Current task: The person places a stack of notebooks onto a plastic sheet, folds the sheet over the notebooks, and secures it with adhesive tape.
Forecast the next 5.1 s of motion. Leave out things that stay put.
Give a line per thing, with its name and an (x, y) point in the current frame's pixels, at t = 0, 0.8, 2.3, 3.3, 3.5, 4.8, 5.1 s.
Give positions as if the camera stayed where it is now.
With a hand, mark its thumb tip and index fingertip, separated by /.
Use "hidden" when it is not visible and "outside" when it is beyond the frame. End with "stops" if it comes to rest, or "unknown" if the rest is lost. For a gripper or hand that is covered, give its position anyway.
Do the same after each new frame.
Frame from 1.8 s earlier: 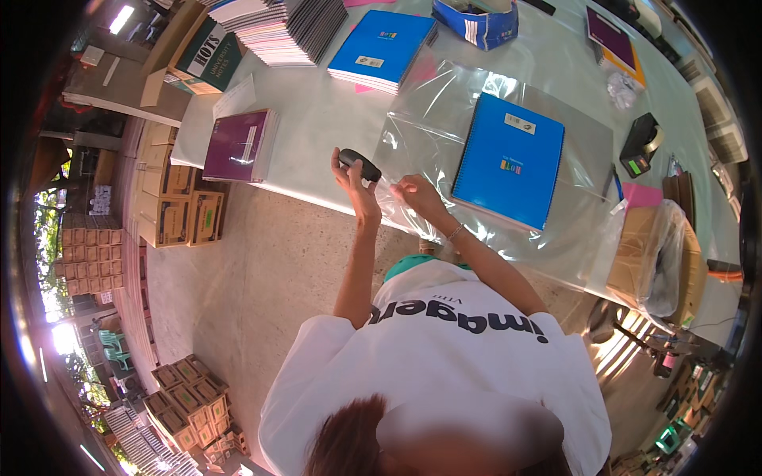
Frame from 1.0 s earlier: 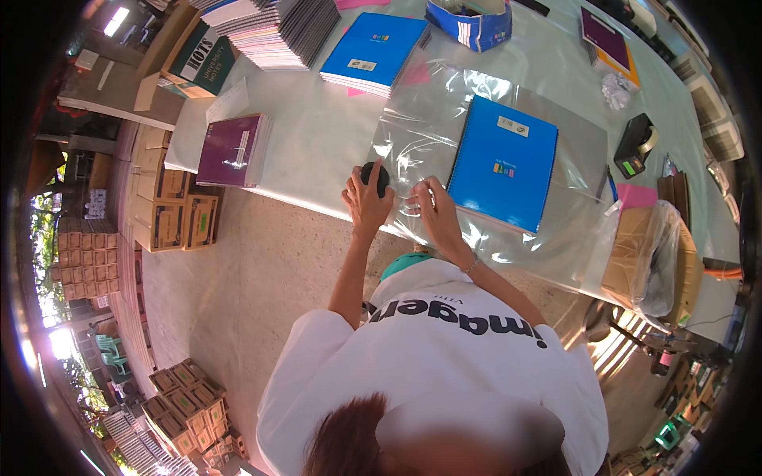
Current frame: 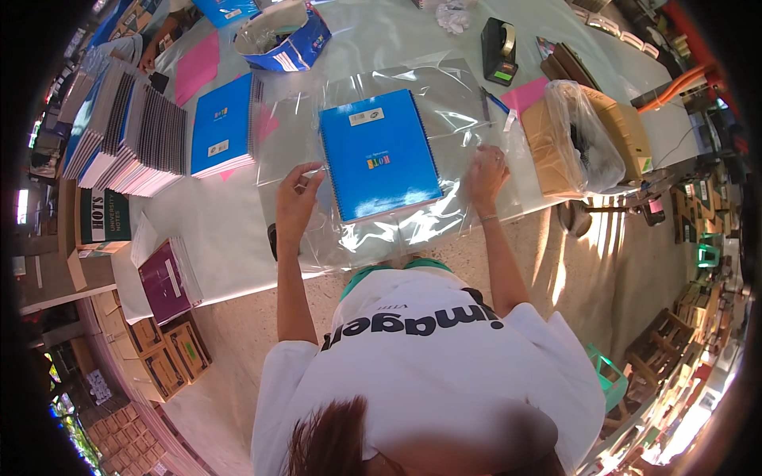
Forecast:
left hand: (324, 173)/(321, 167) (300, 158)/(290, 149) (376, 134)/(375, 140) (380, 179)/(369, 127) (395, 176)/(376, 123) (377, 159)/(368, 128) (372, 164)/(362, 140)
right hand: (470, 158)/(480, 144) (492, 114)/(494, 119) (392, 133)/(394, 142) (394, 126)/(396, 135) (394, 127)/(395, 134) (385, 171)/(375, 136) (418, 102)/(426, 83)

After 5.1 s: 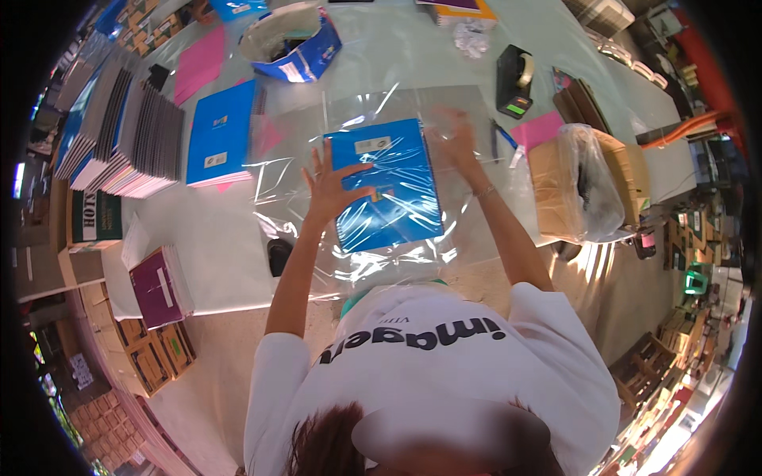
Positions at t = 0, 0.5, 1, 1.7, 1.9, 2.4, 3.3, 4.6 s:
piece of clear adhesive tape: hidden hidden (522, 125) (377, 170) (376, 173) hidden hidden hidden
left hand: (375, 193)/(366, 166) (376, 194)/(367, 166) (377, 194)/(366, 167) (380, 188)/(371, 160) (375, 195)/(367, 170) (331, 138)/(310, 125) (346, 132)/(337, 118) (373, 119)/(375, 108)
right hand: (428, 131)/(437, 111) (531, 91)/(529, 97) (523, 114)/(524, 119) (371, 176)/(381, 171) (370, 178)/(387, 175) (410, 124)/(429, 109) (402, 128)/(417, 103) (400, 125)/(404, 127)

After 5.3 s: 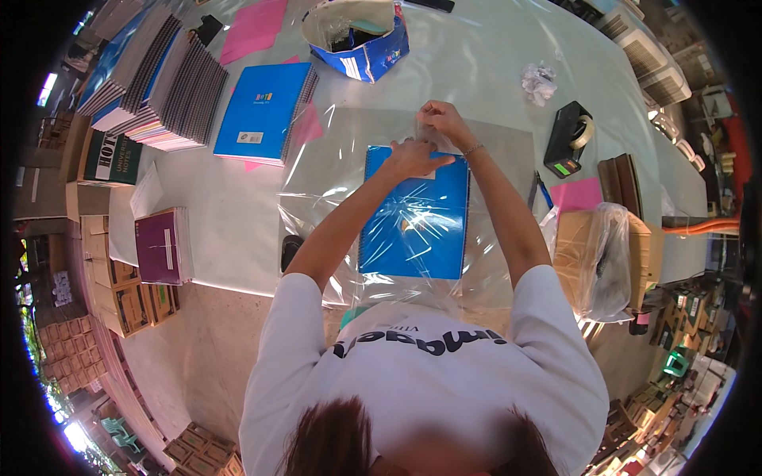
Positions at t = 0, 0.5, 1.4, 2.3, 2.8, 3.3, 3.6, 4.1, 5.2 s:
clear plastic wrapping sheet: (414, 212) (414, 213) (415, 216) (415, 217) (421, 217) (415, 217) (414, 219) stops
piece of clear adhesive tape: hidden hidden hidden hidden (565, 180) (430, 165) (430, 166) hidden hidden
left hand: (451, 162)/(434, 150) (413, 147)/(398, 135) (416, 150)/(417, 147) (417, 170)/(416, 165) (424, 168)/(425, 164) (418, 168)/(423, 164) (424, 171)/(430, 160) (386, 259)/(378, 209) (354, 272)/(382, 234)
right hand: (417, 117)/(420, 117) (423, 134)/(425, 134) (459, 151)/(461, 137) (579, 154)/(574, 158) (563, 173)/(565, 178) (432, 160)/(436, 171) (430, 160)/(437, 170) (444, 240)/(456, 226) (458, 280)/(445, 245)

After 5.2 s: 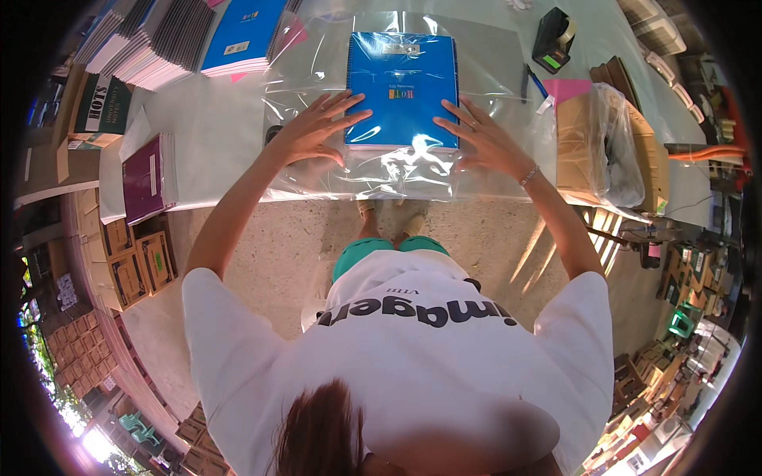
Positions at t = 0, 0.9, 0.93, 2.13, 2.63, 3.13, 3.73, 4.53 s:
left hand: (342, 162)/(371, 113) (372, 154)/(381, 124) (374, 155)/(385, 126) (388, 170)/(395, 150) (380, 165)/(377, 150) (397, 150)/(397, 135) (393, 148)/(391, 145) (393, 132)/(390, 132)
right hand: (457, 166)/(439, 119) (436, 159)/(428, 139) (436, 161)/(426, 144) (410, 179)/(408, 173) (411, 156)/(411, 148) (422, 140)/(421, 128) (428, 151)/(433, 146) (564, 47)/(562, 54)

